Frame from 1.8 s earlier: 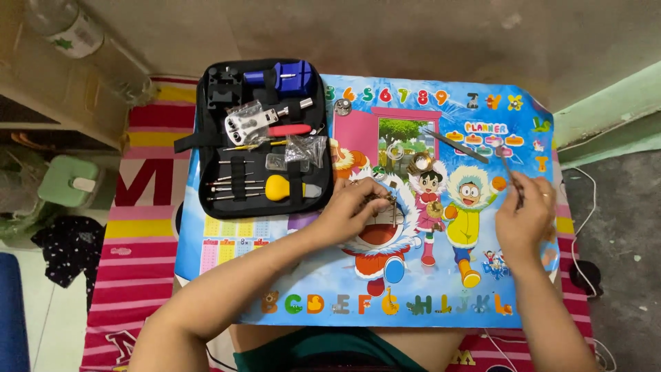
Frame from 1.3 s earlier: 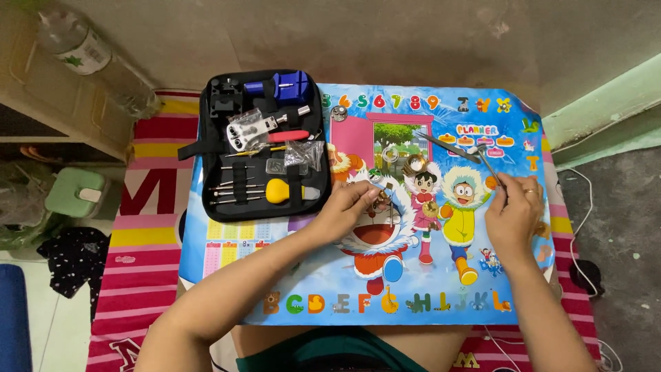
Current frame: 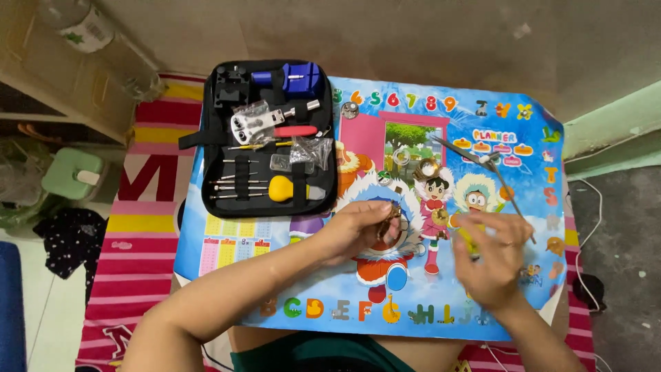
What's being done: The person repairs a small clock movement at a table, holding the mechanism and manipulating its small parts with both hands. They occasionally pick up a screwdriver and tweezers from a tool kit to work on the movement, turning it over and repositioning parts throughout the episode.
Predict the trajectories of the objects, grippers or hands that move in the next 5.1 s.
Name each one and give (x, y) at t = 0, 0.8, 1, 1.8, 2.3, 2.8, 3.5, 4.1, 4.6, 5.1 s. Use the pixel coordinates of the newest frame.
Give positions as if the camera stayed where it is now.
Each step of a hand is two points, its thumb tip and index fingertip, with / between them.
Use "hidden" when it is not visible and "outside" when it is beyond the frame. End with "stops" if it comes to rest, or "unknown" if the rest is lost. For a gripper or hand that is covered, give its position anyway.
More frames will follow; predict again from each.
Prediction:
small brass clock movement: (390, 222) (397, 228) (396, 224) (395, 233) (390, 237) (388, 236) (386, 250) (385, 252) (385, 232) (373, 207)
long thin metal tool with a small hammer-like head: (511, 199) (511, 199) (511, 199) (507, 190) (474, 223) (478, 192) (442, 156) stops
left hand: (387, 206)/(392, 220) (396, 212)/(402, 243) (400, 231)/(405, 236) (400, 234)/(406, 231) (400, 246)/(401, 246) (400, 243)/(401, 243) (396, 266)/(393, 264) (391, 267)/(390, 267) (391, 245)/(391, 244) (390, 213)/(388, 213)
right hand: (459, 227)/(458, 218) (413, 223)/(406, 225) (416, 225)/(410, 224) (510, 200)/(507, 195) (450, 231)/(451, 234) (478, 189)/(471, 199) (423, 207)/(421, 215) (397, 213)/(395, 212) (417, 225)/(409, 223) (397, 244)/(400, 235)

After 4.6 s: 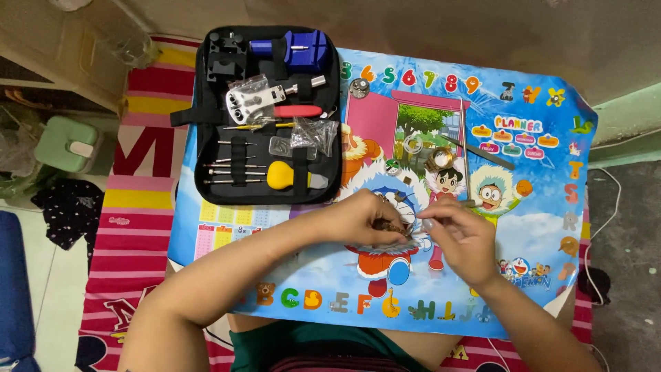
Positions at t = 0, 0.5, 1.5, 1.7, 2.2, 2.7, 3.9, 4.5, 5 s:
small brass clock movement: (393, 226) (381, 198) (385, 205) (393, 212) (393, 217) (395, 218) (398, 211) stops
left hand: (398, 241)/(398, 240) (399, 206)/(397, 206) (399, 207)/(398, 204) (400, 219)/(399, 216) (399, 225)/(396, 221) (401, 225)/(395, 221) (405, 219)/(402, 214) (401, 210)/(402, 209) (405, 206)/(410, 204)
right hand: (428, 220)/(419, 218) (404, 238)/(408, 229) (414, 224)/(408, 220) (424, 213)/(418, 211) (422, 216)/(415, 215) (419, 220)/(411, 218) (428, 212)/(423, 209) (436, 218)/(428, 212) (417, 220)/(406, 211)

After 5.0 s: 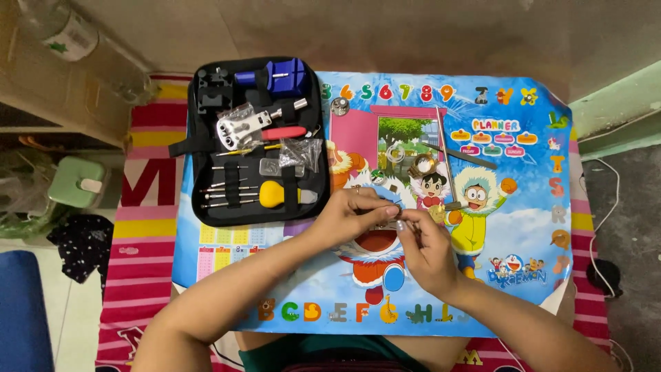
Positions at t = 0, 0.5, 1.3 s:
right hand: (406, 226)/(395, 218) (405, 224)/(399, 220) (409, 216)/(408, 215)

